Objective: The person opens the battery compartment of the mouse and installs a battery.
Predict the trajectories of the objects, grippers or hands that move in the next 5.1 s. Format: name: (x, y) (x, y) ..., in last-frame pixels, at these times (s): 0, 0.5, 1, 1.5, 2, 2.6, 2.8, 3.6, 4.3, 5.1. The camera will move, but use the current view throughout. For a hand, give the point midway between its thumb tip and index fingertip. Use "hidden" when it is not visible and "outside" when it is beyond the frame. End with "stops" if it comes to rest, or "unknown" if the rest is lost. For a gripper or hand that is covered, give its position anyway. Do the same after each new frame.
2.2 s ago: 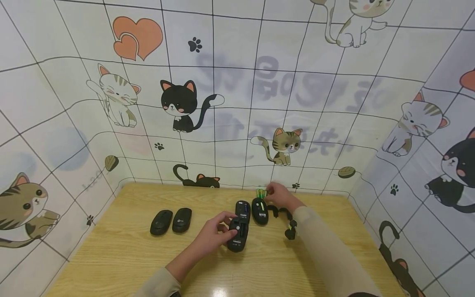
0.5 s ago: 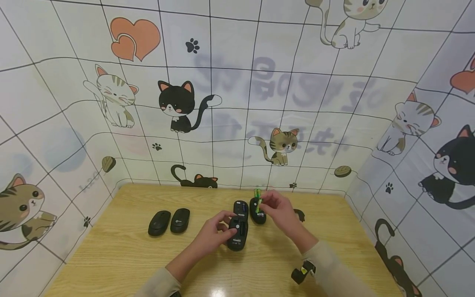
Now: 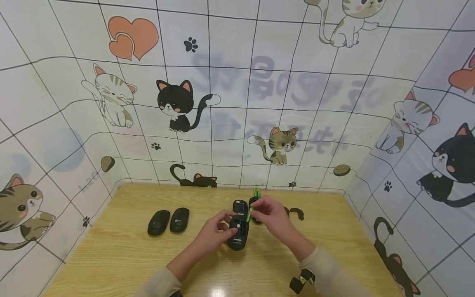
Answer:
green battery: (249, 214) (244, 222) (242, 225) (243, 225) (243, 226) (245, 228) (245, 228) (244, 224) stops
right hand: (253, 210) (247, 218) (245, 221) (246, 221) (246, 221) (247, 218) (247, 218) (244, 222) (242, 229) (243, 226)

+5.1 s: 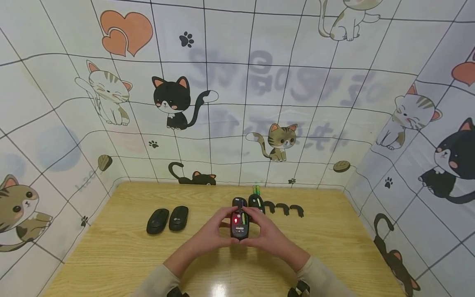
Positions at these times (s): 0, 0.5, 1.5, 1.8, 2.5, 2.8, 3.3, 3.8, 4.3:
black wireless mouse: (239, 224) (236, 223) (225, 216) (222, 213) stops
green battery: (243, 219) (240, 217) (230, 210) (227, 206) (225, 203) (226, 204) (226, 204) (225, 205) hidden
left hand: (242, 224) (239, 223) (228, 216) (226, 212) (224, 209) (225, 210) (225, 210) (218, 207) (198, 209)
right hand: (242, 224) (240, 223) (229, 216) (226, 213) (224, 210) (224, 211) (225, 211) (221, 210) (206, 212)

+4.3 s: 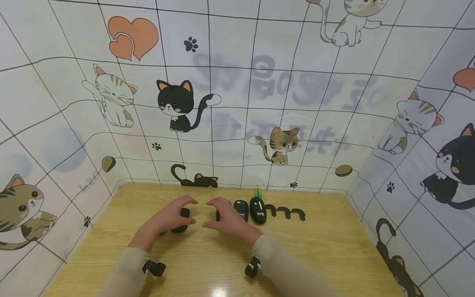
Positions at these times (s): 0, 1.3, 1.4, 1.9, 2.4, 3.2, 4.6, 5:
black wireless mouse: (182, 219) (180, 221) (179, 221) (181, 221) (186, 219) (198, 213) (224, 213) (227, 213)
left hand: (199, 211) (180, 223) (180, 223) (183, 224) (189, 220) (202, 213) (227, 209) (230, 209)
right hand: (207, 214) (181, 223) (181, 223) (182, 223) (187, 220) (202, 213) (229, 212) (232, 212)

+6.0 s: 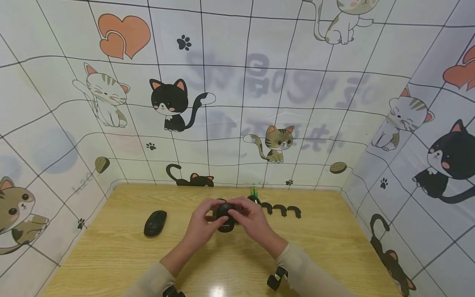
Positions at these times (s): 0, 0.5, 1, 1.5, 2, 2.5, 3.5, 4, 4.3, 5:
black wireless mouse: (225, 218) (226, 220) (227, 222) (229, 222) stops
black mouse battery cover: (224, 210) (225, 211) (227, 212) (229, 213) (230, 215) (230, 213) (247, 199) (265, 199) (274, 200) (299, 201)
left hand: (229, 211) (230, 210) (231, 211) (231, 213) (233, 216) stops
right hand: (230, 208) (230, 209) (231, 212) (232, 213) (233, 215) (234, 212) (251, 199) (270, 200) (279, 201) (304, 201)

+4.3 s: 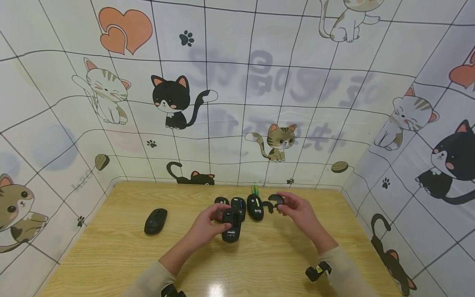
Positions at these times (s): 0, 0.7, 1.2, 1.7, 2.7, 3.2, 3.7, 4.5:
black mouse battery cover: (275, 199) (300, 200) (308, 204) (309, 208) hidden hidden hidden (311, 211)
right hand: (281, 200) (305, 200) (313, 205) (314, 209) (299, 197) (277, 189) (264, 187) (259, 189)

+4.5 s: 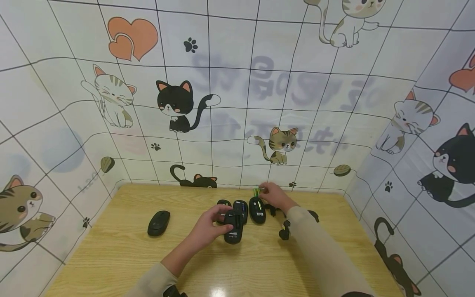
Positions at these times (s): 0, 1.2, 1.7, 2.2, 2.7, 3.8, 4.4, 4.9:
green battery: (259, 192) (261, 191) (264, 191) (265, 189) (258, 195) (244, 209) (239, 218) (239, 221)
right hand: (262, 192) (264, 192) (267, 189) (268, 187) (262, 192) (248, 205) (242, 213) (241, 216)

